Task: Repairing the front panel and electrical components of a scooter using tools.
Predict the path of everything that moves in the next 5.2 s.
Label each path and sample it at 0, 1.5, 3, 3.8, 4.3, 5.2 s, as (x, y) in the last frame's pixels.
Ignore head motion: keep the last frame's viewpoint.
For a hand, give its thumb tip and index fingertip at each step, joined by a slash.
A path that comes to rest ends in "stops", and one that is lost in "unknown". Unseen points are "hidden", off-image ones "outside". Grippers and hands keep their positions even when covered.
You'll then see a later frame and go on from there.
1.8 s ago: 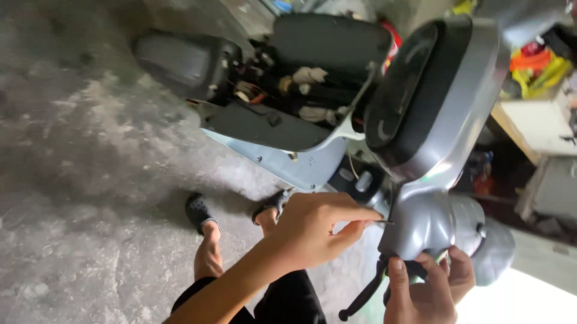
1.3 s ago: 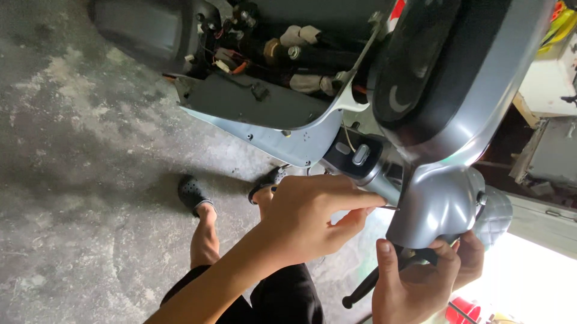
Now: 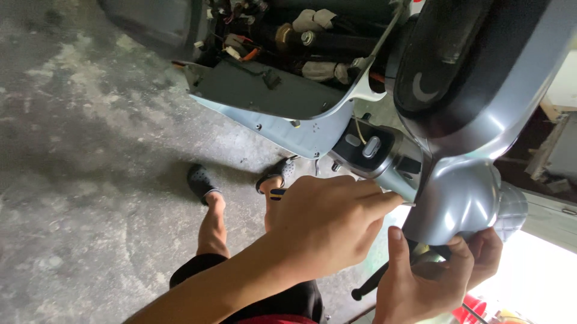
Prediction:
yellow and black long screwdriver: (338, 198) (351, 235) (389, 180) (376, 220) (352, 240) (318, 268)
scooter handlebar with silver cover: (491, 67) (520, 30) (531, 29) (532, 27) (457, 81) (447, 115)
left hand: (383, 216)/(404, 200) (420, 228)/(421, 212) (432, 161)/(442, 142) (385, 228)/(376, 231) (259, 284)/(261, 273) (350, 223)/(330, 268)
right hand: (394, 231)/(443, 232) (426, 229)/(465, 226) (417, 221)/(469, 223) (465, 237)/(484, 220) (460, 225)/(490, 197) (380, 161)/(383, 155)

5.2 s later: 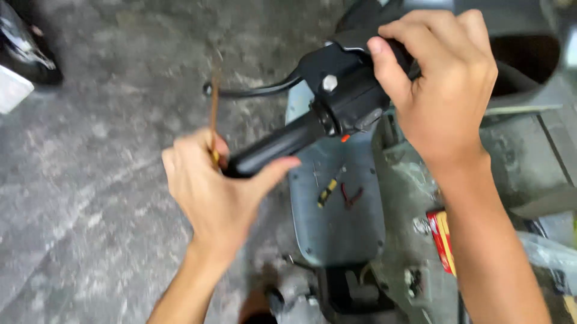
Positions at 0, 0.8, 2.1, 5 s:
yellow and black long screwdriver: (215, 131) outside hidden hidden
scooter handlebar with silver cover: (505, 36) outside (531, 0) (544, 105)
left hand: (293, 164)/(224, 149) (275, 4)/outside (324, 12)/(324, 1) unknown
right hand: (381, 60)/(388, 44) outside outside (485, 126)/(543, 88)

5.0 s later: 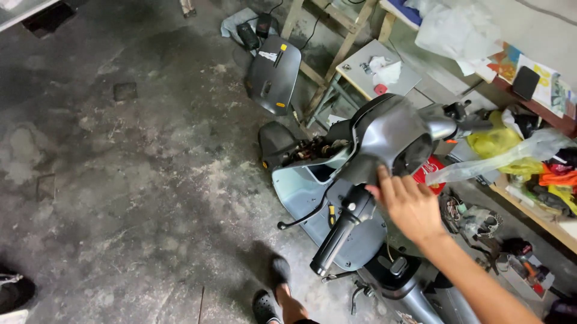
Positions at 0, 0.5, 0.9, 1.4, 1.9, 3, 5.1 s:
yellow and black long screwdriver: hidden hidden (172, 118) outside outside outside hidden
scooter handlebar with silver cover: (392, 133) (392, 154) (392, 149) (392, 140) (385, 164) (477, 48) (403, 126)
right hand: (372, 187)/(385, 165) (402, 253)/(384, 256) unknown

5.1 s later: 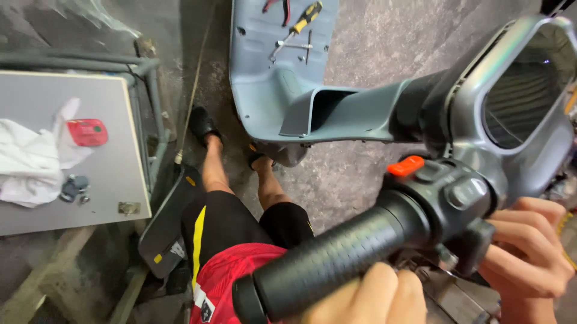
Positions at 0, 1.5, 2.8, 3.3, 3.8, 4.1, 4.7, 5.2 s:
yellow and black long screwdriver: hidden hidden (437, 278) (435, 278) (461, 284) (498, 279) (482, 230) (496, 230)
scooter handlebar with silver cover: (527, 126) outside outside outside outside outside (575, 148) (565, 143)
left hand: (397, 322)/(386, 319) outside (474, 255)/(447, 238) (477, 255)/(455, 237) (500, 266)/(475, 246) (522, 269)/(495, 267) (512, 217)/(474, 218) (522, 225)/(487, 220)
right hand: (466, 244)/(478, 237) (495, 259)/(508, 249) outside outside outside outside/(576, 1) outside outside

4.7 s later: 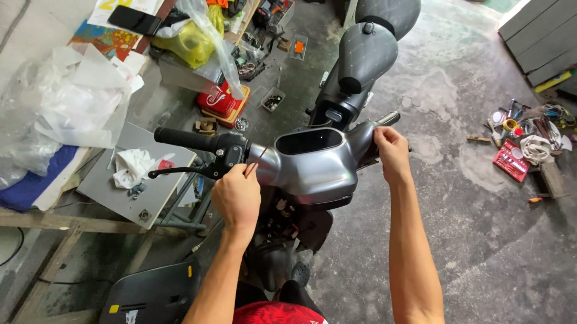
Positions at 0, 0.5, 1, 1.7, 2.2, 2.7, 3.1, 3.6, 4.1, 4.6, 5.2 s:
yellow and black long screwdriver: (247, 171) (251, 171) (261, 225) hidden hidden hidden hidden hidden hidden hidden (240, 215)
scooter handlebar with silver cover: (314, 164) (314, 164) (311, 166) (280, 166) (279, 136) (270, 132) (266, 134) (284, 143) (281, 141) (270, 144) (236, 172)
left hand: (255, 162)/(250, 171) (254, 162)/(250, 167) (258, 234)/(263, 232) (289, 188)/(286, 178) (285, 175)/(270, 148) (279, 191)/(271, 154) (259, 182)/(277, 167) (284, 199)/(290, 182) (280, 196)/(286, 183) (272, 189)/(272, 169) (247, 219)/(245, 201)
right hand: (377, 128)/(372, 132) (374, 126)/(370, 131) (333, 145)/(337, 131) (245, 185)/(230, 130) (252, 176)/(225, 160) (243, 161)/(242, 144) (236, 172)/(229, 114) (246, 188)/(243, 132) (249, 187)/(246, 136) (247, 187)/(251, 137) (249, 189)/(236, 135)

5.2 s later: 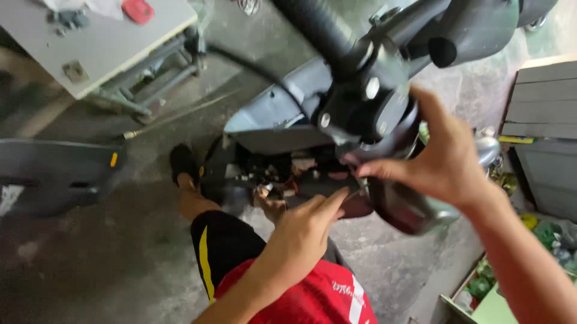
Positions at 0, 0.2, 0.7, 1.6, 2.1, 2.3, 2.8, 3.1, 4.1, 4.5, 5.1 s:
yellow and black long screwdriver: (329, 202) (329, 202) (330, 207) (342, 207) (346, 208) (348, 209) (352, 210) (374, 231) (387, 71) (399, 86) (417, 73)
scooter handlebar with silver cover: (424, 171) (412, 176) (412, 181) (427, 178) (454, 181) (462, 184) (468, 188) (468, 186) (448, 154) (463, 162) (470, 161)
left hand: (338, 214)/(347, 189) (340, 216)/(357, 186) (350, 217)/(363, 191) (348, 222)/(362, 185) (384, 239)/(384, 234) (364, 232)/(369, 204) (370, 216)/(389, 196) (375, 251)/(378, 232) (395, 130)/(430, 105) (402, 154)/(469, 99) (411, 152)/(481, 99)
right hand: (366, 175)/(409, 85) (359, 166)/(398, 85) (353, 164)/(392, 86) (360, 168)/(403, 84) (362, 165)/(407, 81) (367, 171)/(411, 86) (379, 179)/(424, 89) (379, 176)/(423, 87) (478, 179)/(484, 121) (486, 185)/(491, 127) (490, 183)/(497, 125)

